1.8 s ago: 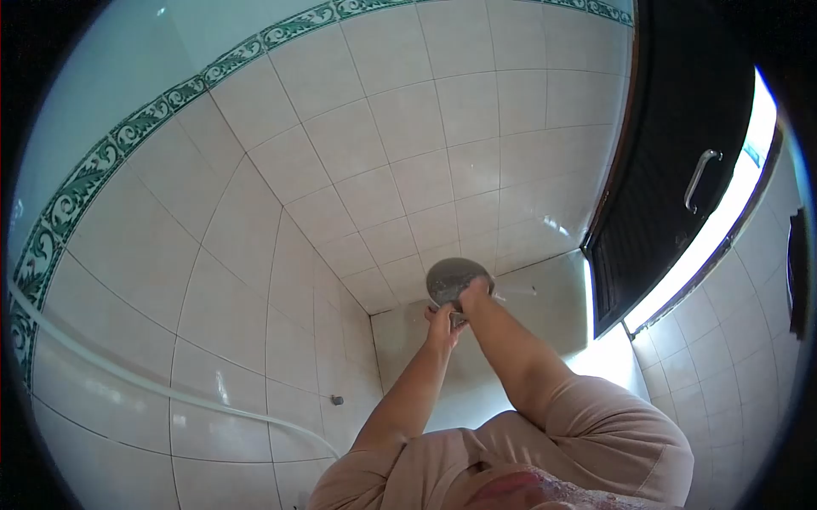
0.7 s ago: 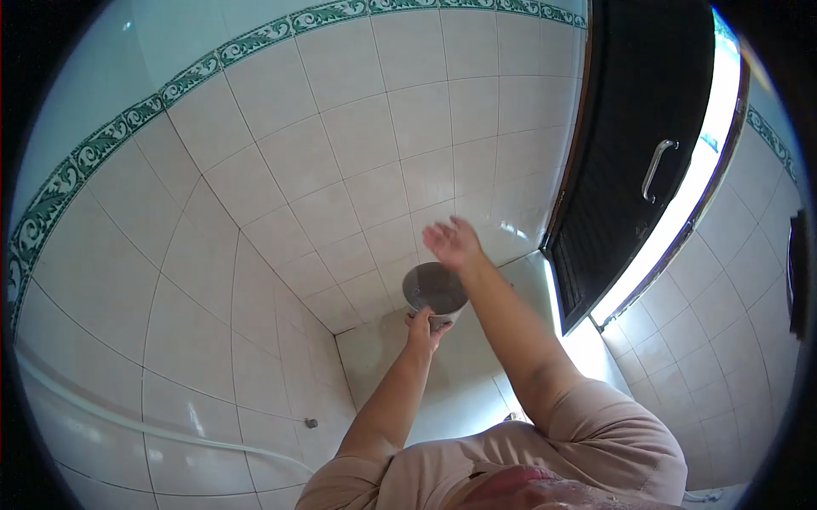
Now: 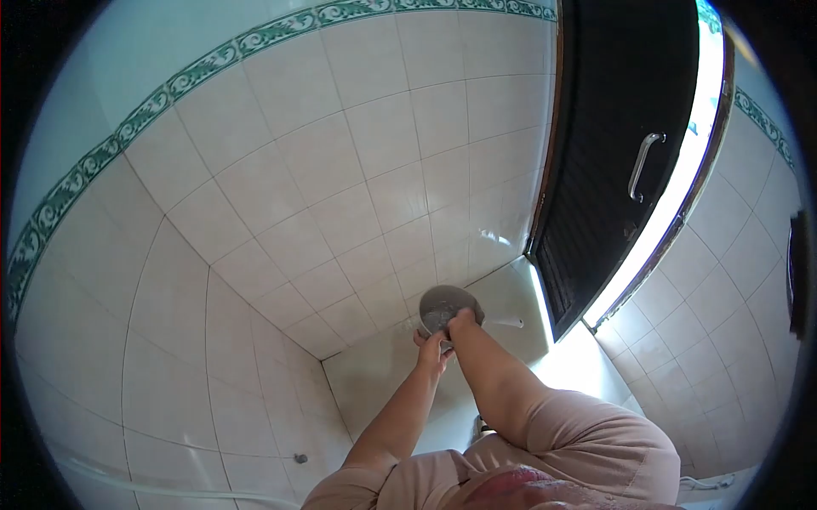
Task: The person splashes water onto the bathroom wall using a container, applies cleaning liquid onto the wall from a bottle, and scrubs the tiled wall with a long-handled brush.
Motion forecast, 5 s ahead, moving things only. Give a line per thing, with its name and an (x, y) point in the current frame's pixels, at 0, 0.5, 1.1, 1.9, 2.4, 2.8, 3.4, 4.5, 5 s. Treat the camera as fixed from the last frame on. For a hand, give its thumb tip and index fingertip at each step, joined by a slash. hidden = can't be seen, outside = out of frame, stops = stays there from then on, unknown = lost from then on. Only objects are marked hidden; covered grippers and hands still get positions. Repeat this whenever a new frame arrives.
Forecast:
gray plastic water dipper: (446, 311) (470, 256) (480, 250) (388, 147) (488, 93) (567, 363) (484, 271) (590, 448) (520, 394)
left hand: (444, 334)/(418, 330) (476, 270)/(462, 271) (479, 261)/(463, 266) (358, 367)/(364, 365) (366, 432)/(369, 433) (354, 467)/(358, 466) (358, 464)/(362, 461) (365, 469)/(363, 466) (382, 485)/(375, 478)
right hand: (466, 310)/(456, 307) (493, 229)/(481, 239) (494, 173)/(490, 162) (429, 141)/(429, 147) (516, 97)/(521, 95) (582, 370)/(592, 367) (492, 243)/(498, 236) (599, 451)/(603, 456) (529, 404)/(541, 408)

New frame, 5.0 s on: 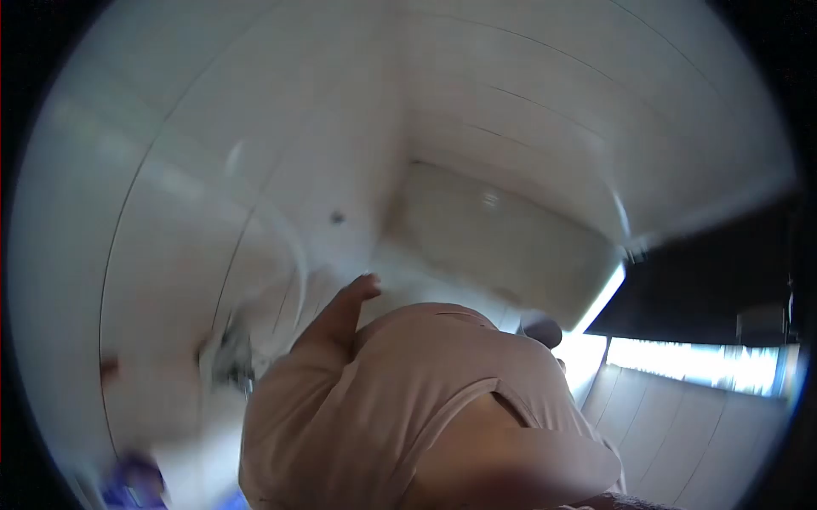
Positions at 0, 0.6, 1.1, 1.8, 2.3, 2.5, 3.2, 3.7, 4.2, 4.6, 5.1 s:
gray plastic water dipper: (543, 334) (461, 221) (346, 399) outside hidden hidden hidden hidden hidden hidden hidden
green Wipol cleaner bottle: hidden outside outside outside outside outside outside outside outside (315, 478) (311, 407)
white bottle cap: hidden hidden outside outside outside outside outside outside outside (283, 480) (296, 399)
left hand: (378, 295)/(377, 284) (378, 465)/(368, 466) (418, 491)/(413, 493) (461, 505)/(463, 506) (523, 441)/(529, 435) (508, 417)/(513, 409) (513, 498)/(518, 497) outside outside (335, 489)/(298, 488) (330, 428)/(292, 404)
right hand: (540, 349)/(541, 362) (452, 240)/(461, 242) (357, 381)/(362, 375) outside outside outside outside outside outside (290, 489)/(275, 482) (301, 420)/(291, 405)

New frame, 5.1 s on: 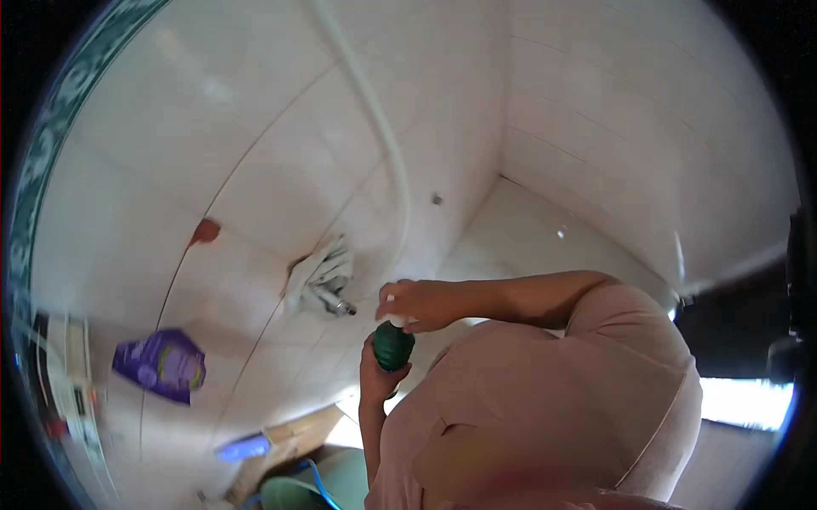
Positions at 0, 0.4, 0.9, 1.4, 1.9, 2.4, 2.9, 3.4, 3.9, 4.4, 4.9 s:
green Wipol cleaner bottle: (392, 347) (446, 318) (516, 267) (586, 227) (664, 235) (665, 235) (576, 138) (571, 130) (701, 207) (751, 273) (752, 274)
white bottle cap: (398, 319) (466, 296) (583, 242) (677, 222) (698, 245) (630, 175) (562, 127) (524, 145) (541, 156) (604, 183) (609, 188)
left hand: (410, 366)/(380, 334) (452, 343)/(441, 304) (542, 286)/(546, 242) (618, 243)/(625, 201) (699, 251)/(702, 234) (693, 231)/(696, 220) (559, 118)/(562, 121) (521, 135)/(523, 139) (540, 146)/(542, 148) (608, 172)/(608, 176) (614, 177)/(614, 181)
right hand: (402, 336)/(392, 322) (459, 306)/(455, 284) (587, 255)/(583, 233) (677, 225)/(677, 214) (693, 244)/(700, 237) (693, 235)/(694, 223) (584, 117)/(588, 121) (566, 106)/(577, 117) (701, 194)/(709, 197) (754, 262)/(756, 263) (755, 263)/(758, 263)

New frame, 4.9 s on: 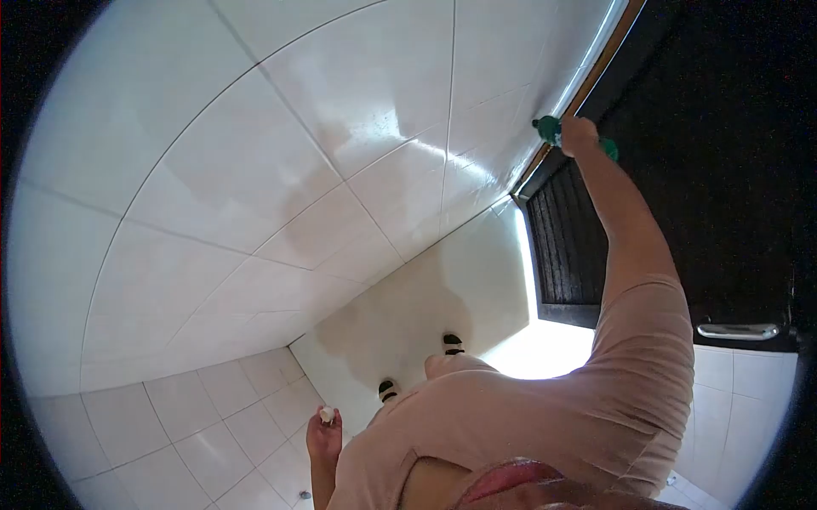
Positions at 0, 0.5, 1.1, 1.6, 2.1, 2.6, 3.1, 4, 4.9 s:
green Wipol cleaner bottle: (572, 138) (335, 273) (208, 371) (251, 414) (258, 416) (265, 441) outside outside outside
white bottle cap: (327, 414) (281, 428) (257, 473) (217, 440) (224, 446) (225, 501) outside hidden hidden
left hand: (315, 413)/(320, 407) (277, 425)/(280, 417) (260, 474)/(257, 463) (225, 436)/(220, 425) (227, 437)/(230, 439) (228, 498)/(210, 487) outside unknown
right hand: (569, 139)/(572, 130) (343, 280)/(344, 263) (211, 383)/(206, 359) (275, 427)/(247, 405) (278, 418)/(244, 407) (281, 437)/(248, 432) outside outside outside

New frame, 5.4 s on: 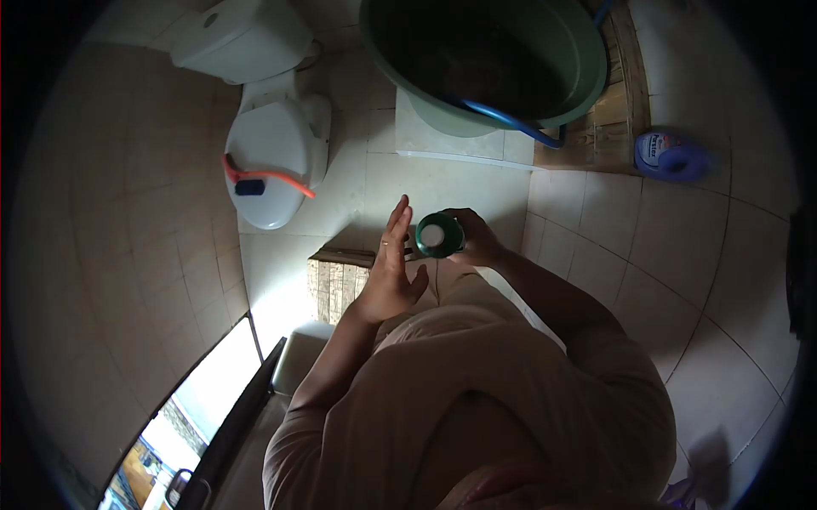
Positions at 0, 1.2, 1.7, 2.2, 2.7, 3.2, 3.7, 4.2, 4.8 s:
green Wipol cleaner bottle: (440, 236) (507, 142) (507, 142) (507, 142) (507, 142) (507, 142) hidden hidden hidden
white bottle cap: (433, 235) (522, 138) (522, 138) (522, 138) (522, 138) (522, 138) hidden hidden hidden
orange long-handled brush: (269, 175) (269, 175) (261, 165) (424, 211) (501, 360) (430, 445) (349, 435) (347, 429) (338, 419)
left hand: (422, 265)/(413, 209) (361, 253)/(350, 232) (305, 286)/(287, 269) (291, 293)/(282, 270) (428, 365)/(452, 350) (478, 447)/(494, 450) (453, 472)/(455, 474) (446, 482)/(440, 482) (455, 461)/(448, 463)
right hand: (447, 252)/(441, 217) (376, 181)/(383, 173) (281, 174)/(291, 189) (454, 266)/(451, 270) (478, 384)/(481, 379) (423, 453)/(422, 450) (347, 452)/(348, 446) (350, 451)/(353, 445) (341, 445)/(345, 440)

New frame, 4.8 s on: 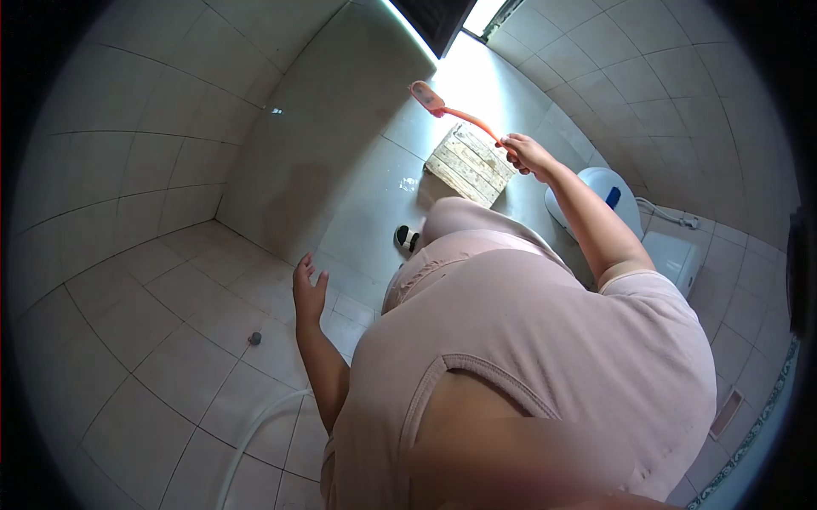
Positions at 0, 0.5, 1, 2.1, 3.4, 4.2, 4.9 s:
orange long-handled brush: (465, 117) (395, 127) (386, 177) (373, 51) (216, 45) (193, 105) (230, 145)
left hand: (324, 274)/(309, 254) (302, 272)/(288, 256) (330, 234)/(326, 226) (342, 148)/(340, 148) (173, 95)/(180, 108) (191, 136)/(193, 137) (264, 150)/(270, 149)
right hand: (503, 141)/(500, 150) (431, 144)/(433, 150) (427, 196)/(429, 198) (412, 47)/(417, 58) (250, 14)/(260, 18) (214, 71)/(226, 73) (241, 128)/(249, 126)

